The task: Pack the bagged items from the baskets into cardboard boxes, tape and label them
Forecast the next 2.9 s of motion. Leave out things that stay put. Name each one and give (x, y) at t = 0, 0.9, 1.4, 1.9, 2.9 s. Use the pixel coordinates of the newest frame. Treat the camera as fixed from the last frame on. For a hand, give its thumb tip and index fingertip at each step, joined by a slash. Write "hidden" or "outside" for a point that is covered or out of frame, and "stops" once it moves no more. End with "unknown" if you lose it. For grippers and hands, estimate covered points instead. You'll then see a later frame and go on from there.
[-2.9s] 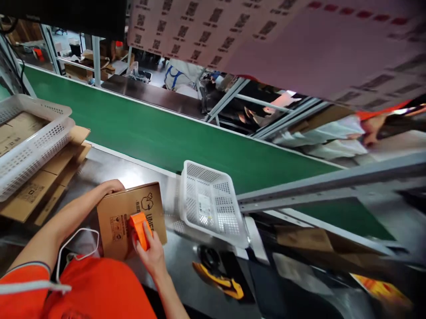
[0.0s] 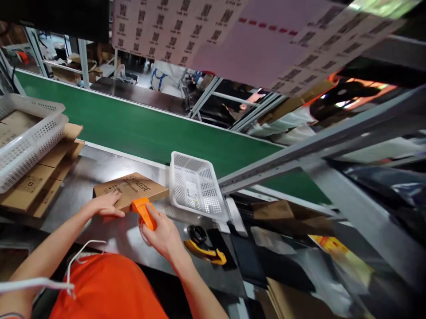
flat printed cardboard box: (131, 191) (115, 156) (118, 161) (119, 165) hidden
orange tape dispenser: (144, 213) (127, 181) (128, 198) (125, 194) (122, 196)
left hand: (124, 215)/(123, 197) (109, 147)/(103, 142) (110, 148)/(103, 147) (118, 154)/(115, 148) unknown
right hand: (145, 224)/(146, 205) (126, 187)/(129, 177) (129, 207)/(129, 195) (124, 200)/(126, 191) (123, 202)/(124, 194)

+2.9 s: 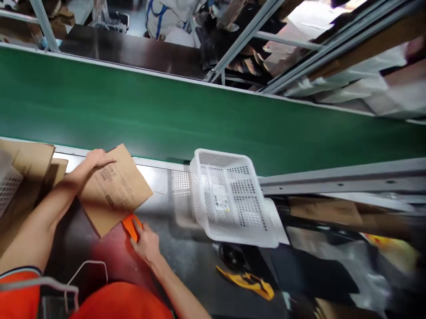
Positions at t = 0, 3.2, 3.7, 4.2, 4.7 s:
right hand: (133, 237)/(133, 221) outside/(160, 310) outside/(126, 309) outside outside

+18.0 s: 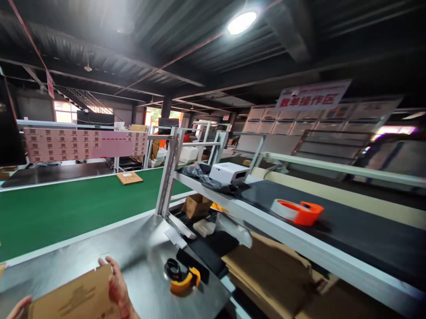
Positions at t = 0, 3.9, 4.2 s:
right hand: (110, 284)/(101, 263) (319, 232)/(311, 231) unknown

